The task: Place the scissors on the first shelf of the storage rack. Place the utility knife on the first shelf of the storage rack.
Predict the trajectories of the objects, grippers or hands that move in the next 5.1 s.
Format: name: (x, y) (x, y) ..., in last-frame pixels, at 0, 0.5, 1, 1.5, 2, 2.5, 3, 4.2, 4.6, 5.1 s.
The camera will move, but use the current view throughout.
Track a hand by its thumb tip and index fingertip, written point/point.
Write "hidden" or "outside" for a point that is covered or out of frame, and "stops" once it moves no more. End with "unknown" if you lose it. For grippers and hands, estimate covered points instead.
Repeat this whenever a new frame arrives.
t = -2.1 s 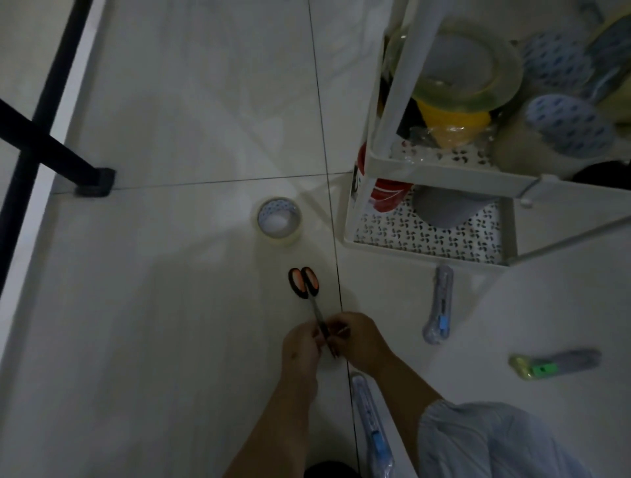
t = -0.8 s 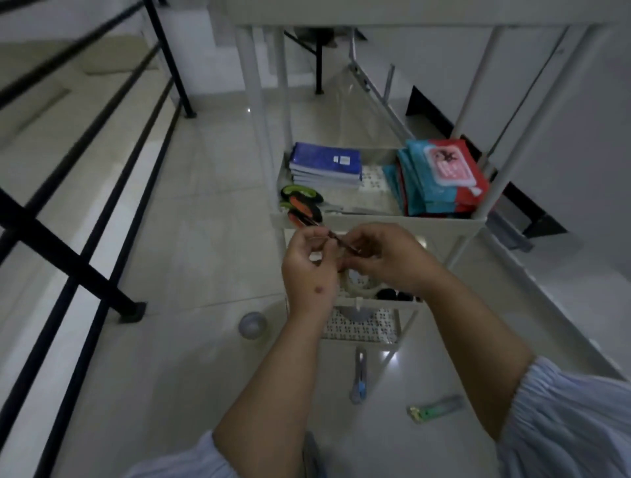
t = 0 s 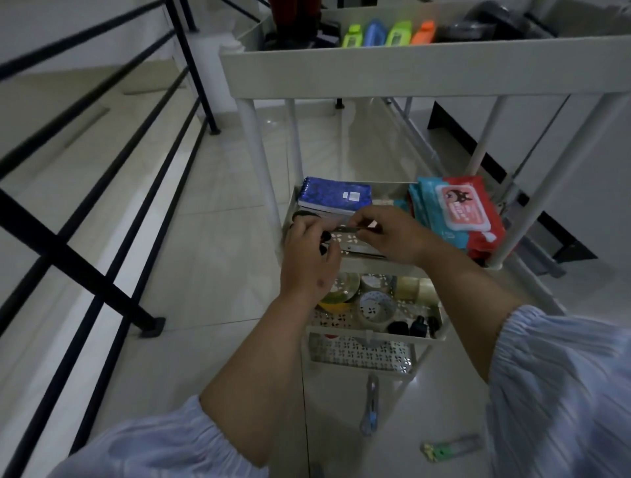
orange and black scissors: (340, 229) (333, 245) (333, 243) (311, 241) stops
green utility knife: (452, 448) (452, 448) (452, 448) (452, 448) (452, 448) (451, 448) (437, 442) (412, 357) (419, 250) (391, 219)
left hand: (333, 239)/(336, 222) (320, 260)/(318, 231) (334, 256)/(328, 242) (346, 260)/(340, 240) (404, 352)/(401, 315) (432, 447)/(425, 417) (443, 458)/(429, 440) (406, 355)/(411, 353) (414, 243)/(413, 229) (365, 244)/(357, 210)
right hand: (357, 232)/(350, 228) (352, 234)/(348, 235) (347, 241)/(348, 238) (357, 231)/(352, 226) (422, 329)/(421, 319) (448, 449)/(453, 436) (433, 455)/(444, 445) (411, 373)/(405, 346) (418, 269)/(416, 253) (395, 204)/(398, 201)

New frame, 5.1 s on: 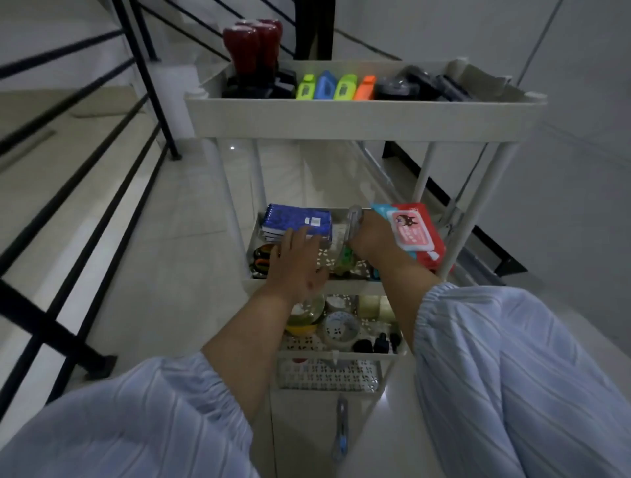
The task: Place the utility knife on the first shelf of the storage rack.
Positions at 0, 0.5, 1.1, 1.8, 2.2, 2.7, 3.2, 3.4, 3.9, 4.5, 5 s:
blue utility knife in plastic wrap: outside outside outside outside outside outside (316, 331) (331, 276) (357, 247) (347, 243) (347, 244)
left hand: (326, 266)/(318, 234) (327, 268)/(320, 234) (297, 298)/(296, 263) (271, 474)/(264, 443) outside (282, 466)/(289, 469) (312, 311)/(319, 309) (318, 248)/(316, 225) (342, 261)/(348, 249) stops
right hand: (351, 229)/(354, 225) (345, 233)/(343, 228) (303, 271)/(296, 262) (299, 447)/(299, 431) outside (287, 467)/(284, 466) (315, 318)/(304, 308) (328, 256)/(324, 245) (359, 220)/(361, 217) (347, 244)/(350, 248) (347, 245)/(350, 251)

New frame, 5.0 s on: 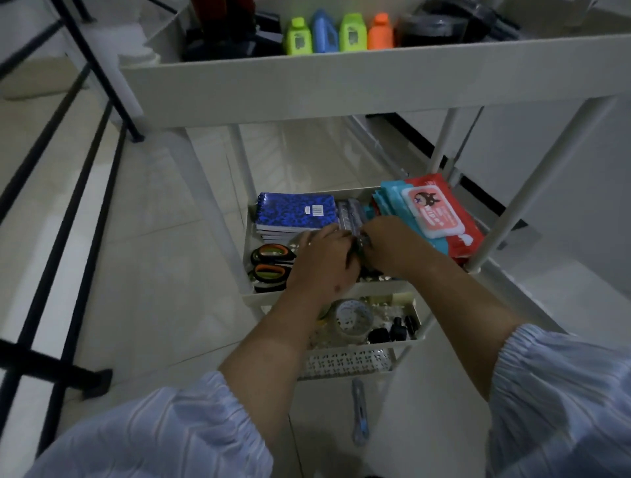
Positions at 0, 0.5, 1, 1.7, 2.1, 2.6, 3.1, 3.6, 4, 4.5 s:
blue utility knife in plastic wrap: (360, 412) (360, 412) (360, 412) (358, 410) (353, 407) (353, 385) (360, 285) (362, 233) (350, 224) (351, 226)
left hand: (355, 253)/(356, 238) (354, 286)/(356, 257) (351, 424)/(343, 393) (364, 423)/(366, 413) (356, 415)/(356, 403) (356, 400)/(352, 376) (362, 289)/(366, 279) (355, 227)/(362, 232) (353, 251)/(352, 244) (349, 243)/(344, 224)
right hand: (362, 238)/(364, 243) (374, 294)/(365, 269) (376, 413)/(377, 388) (361, 427)/(360, 421) (360, 424)/(353, 410) (363, 411)/(352, 397) (367, 314)/(365, 288) (370, 220)/(363, 212) (352, 229)/(353, 226) (358, 221)/(356, 208)

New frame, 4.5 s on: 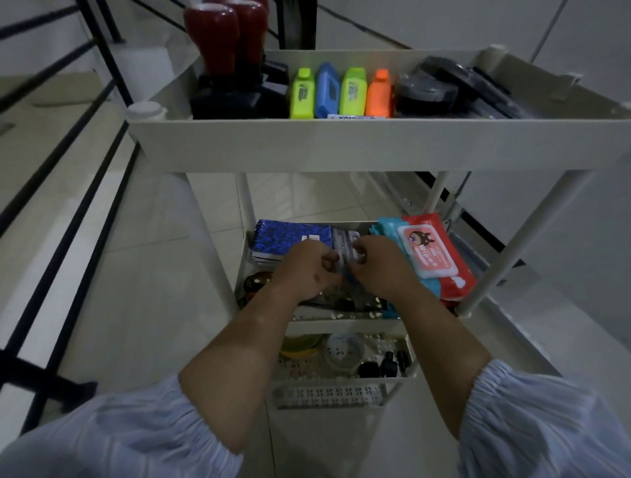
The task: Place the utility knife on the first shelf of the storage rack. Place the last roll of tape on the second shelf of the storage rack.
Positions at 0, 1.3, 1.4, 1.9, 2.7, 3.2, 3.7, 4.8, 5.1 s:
roll of clear tape: (224, 402) (224, 402) (224, 402) (224, 402) (257, 448) (287, 414) (291, 361) stops
left hand: (342, 276)/(338, 256) (237, 440)/(229, 418) (233, 437)/(225, 415) (225, 419)/(202, 405) (250, 464)/(238, 445) (275, 433)/(266, 413) (275, 396)/(265, 368) (268, 385)/(245, 354) (268, 386)/(236, 353)
right hand: (351, 255)/(352, 241) (249, 429)/(245, 415) (247, 423)/(244, 408) (238, 422)/(237, 399) (267, 454)/(263, 435) (304, 424)/(300, 410) (304, 369)/(298, 350) (305, 365)/(307, 334) (363, 362)/(381, 329)

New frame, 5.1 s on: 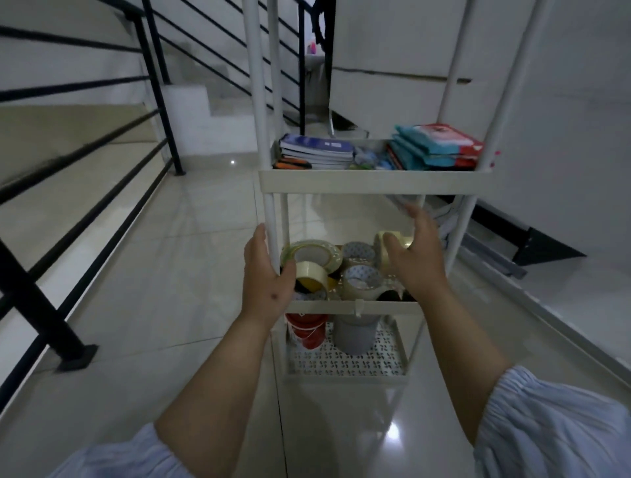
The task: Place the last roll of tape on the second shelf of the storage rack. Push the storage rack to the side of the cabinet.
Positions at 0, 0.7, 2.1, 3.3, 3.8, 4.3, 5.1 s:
white tiered storage rack: (365, 187) (369, 178) (372, 163) outside outside outside outside
left hand: (290, 257)/(261, 223) (283, 240)/(262, 213) (276, 233)/(271, 227) outside outside outside outside
right hand: (387, 229)/(403, 198) (441, 234)/(461, 213) (459, 225)/(461, 217) outside outside outside outside

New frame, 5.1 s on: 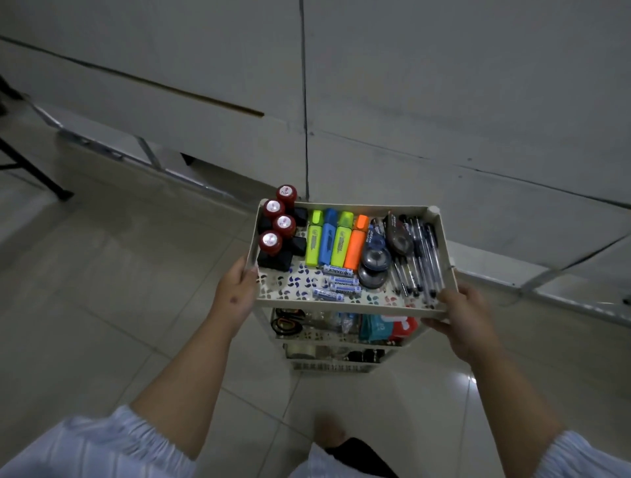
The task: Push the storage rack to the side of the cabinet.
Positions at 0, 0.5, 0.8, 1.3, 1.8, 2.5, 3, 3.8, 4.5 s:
white tiered storage rack: (347, 296) (328, 257) (336, 245) (347, 226) (341, 208) (371, 184) (384, 166) (389, 150) (398, 148)
left hand: (256, 264)/(265, 256) (245, 242)/(259, 218) (263, 215)/(277, 192) (307, 161)/(320, 155) (286, 170)/(295, 155) (313, 144)/(323, 127) (322, 137)/(336, 122) (329, 134)/(339, 118) (338, 125)/(346, 111)
right hand: (437, 292)/(440, 280) (416, 256)/(410, 239) (422, 268)/(429, 261) (417, 263)/(420, 251) (422, 224)/(427, 215) (438, 203)/(444, 191) (454, 174)/(454, 158) (456, 159)/(456, 141) (465, 156)/(463, 142)

